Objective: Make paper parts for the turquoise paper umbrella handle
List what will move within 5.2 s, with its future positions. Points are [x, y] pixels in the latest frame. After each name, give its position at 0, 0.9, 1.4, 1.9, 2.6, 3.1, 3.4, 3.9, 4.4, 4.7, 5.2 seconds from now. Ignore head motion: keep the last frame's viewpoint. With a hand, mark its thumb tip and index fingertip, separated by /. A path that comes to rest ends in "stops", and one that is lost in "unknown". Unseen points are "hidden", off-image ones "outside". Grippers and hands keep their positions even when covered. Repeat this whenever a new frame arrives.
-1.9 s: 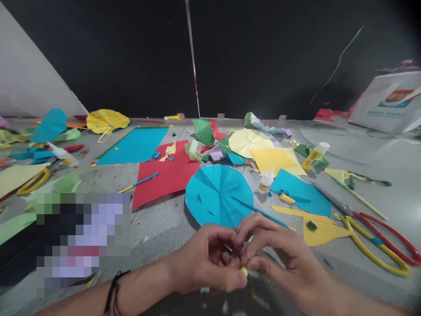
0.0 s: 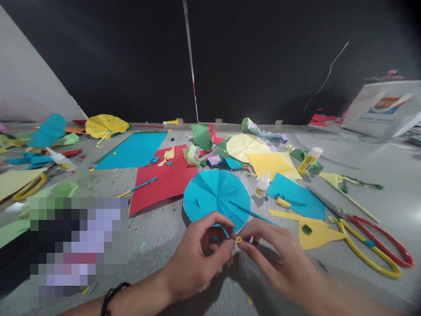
small rolled yellow paper strip: [239, 240] [236, 249] [237, 256] [236, 260] [235, 263] [235, 265] [238, 258] [238, 247] [238, 249] [235, 259] [233, 261]
small glue bottle with white nozzle and yellow label: [262, 185] [262, 185] [262, 185] [262, 185] [262, 185] [262, 185] [262, 185] [262, 188] [277, 219] [278, 223] [260, 242]
left hand: [242, 240]/[235, 234] [248, 258]/[236, 235] [247, 280]/[238, 238] [240, 277]/[236, 239] [241, 298]/[243, 254] [243, 314]/[235, 245] [244, 288]/[230, 245] [244, 260]/[234, 243] [243, 260]/[235, 244] [237, 268]/[232, 254] [231, 268]/[233, 258]
right hand: [243, 244]/[239, 247] [251, 248]/[237, 251] [251, 260]/[240, 268] [256, 271]/[239, 270] [246, 282]/[237, 288] [253, 280]/[241, 284] [260, 260]/[246, 267] [258, 190]/[259, 185] [270, 221]/[266, 212] [265, 225]/[262, 218] [249, 248]/[254, 247]

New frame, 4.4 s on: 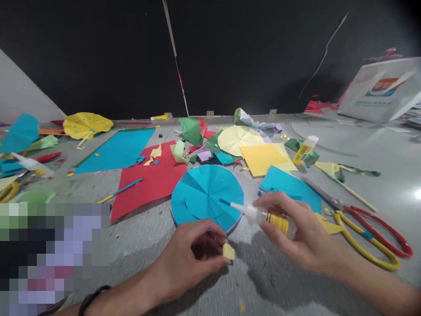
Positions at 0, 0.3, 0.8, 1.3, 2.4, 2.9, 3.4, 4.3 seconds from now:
small rolled yellow paper strip: [228, 252] [226, 262] [223, 265] stops
small glue bottle with white nozzle and yellow label: [268, 219] [270, 226] [250, 247] [247, 251] [248, 251] [250, 250] [251, 244] [257, 193]
left hand: [233, 264]/[225, 247] [227, 272]/[222, 257] [221, 273]/[223, 263] [220, 273]/[223, 262] [222, 271]/[223, 261] [222, 270]/[224, 261] [222, 271]/[224, 263] [217, 274]/[220, 266]
right hand: [261, 221]/[256, 211] [254, 227]/[252, 219] [238, 254]/[243, 252] [241, 258]/[238, 250] [236, 259]/[255, 256] [234, 248]/[259, 271] [238, 243]/[255, 272] [262, 188]/[253, 183]

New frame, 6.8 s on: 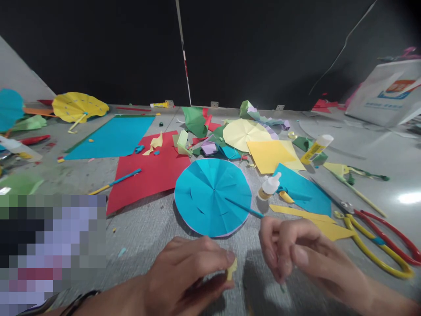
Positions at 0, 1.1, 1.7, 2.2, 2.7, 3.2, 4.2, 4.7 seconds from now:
small rolled yellow paper strip: [231, 269] [236, 288] [234, 273] [234, 273] [233, 275] [233, 274] [230, 266] [228, 268]
left hand: [229, 281]/[240, 267] [240, 300]/[248, 291] [232, 285]/[237, 275] [234, 285]/[238, 272] [237, 293]/[240, 278] [235, 280]/[241, 278] [235, 283]/[239, 261] [235, 282]/[236, 270]
right hand: [295, 258]/[290, 282] [231, 295]/[241, 288] [239, 286]/[245, 293] [252, 280]/[252, 292] [246, 299]/[242, 296] [247, 314]/[238, 287] outside/[240, 280] [249, 303]/[241, 279]

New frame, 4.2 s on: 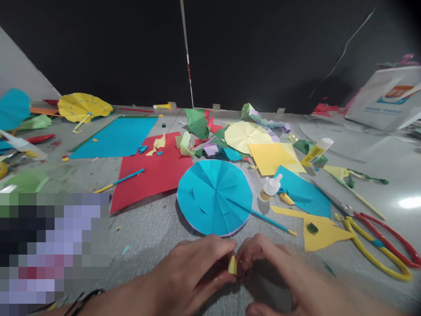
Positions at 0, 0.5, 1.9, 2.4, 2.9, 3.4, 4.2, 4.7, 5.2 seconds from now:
small rolled yellow paper strip: [232, 265] [230, 266] [228, 249] [226, 250] [225, 253] [230, 251] [230, 249] [232, 252] [234, 258]
left hand: [237, 280]/[241, 260] [237, 280]/[238, 268] [219, 252]/[236, 243] [218, 247]/[235, 252] [215, 251]/[232, 257] [223, 253]/[232, 257] [222, 254]/[234, 255] [222, 254]/[236, 257] [226, 257]/[237, 262]
right hand: outside/[242, 278] [251, 300]/[243, 277] [251, 251]/[251, 259] [251, 250]/[246, 264] [250, 247]/[246, 266] [247, 261]/[245, 260] [250, 249]/[242, 263] [245, 264]/[249, 273] [246, 270]/[246, 265]

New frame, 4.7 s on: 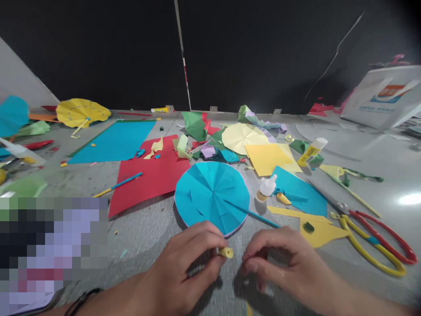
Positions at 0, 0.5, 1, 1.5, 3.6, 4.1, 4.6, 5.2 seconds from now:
small rolled yellow paper strip: [228, 253] [230, 258] [230, 254] [224, 250] [232, 292] [230, 294] [234, 287] [229, 288]
left hand: [219, 255]/[231, 257] [222, 258]/[233, 263] [224, 262]/[233, 262] [221, 258]/[231, 249] [229, 298]/[231, 306] [232, 305]/[223, 314] [232, 291]/[232, 299] [224, 295]/[225, 314]
right hand: [241, 264]/[246, 273] [242, 270]/[242, 265] [249, 272]/[244, 256] [253, 284]/[240, 247] unknown

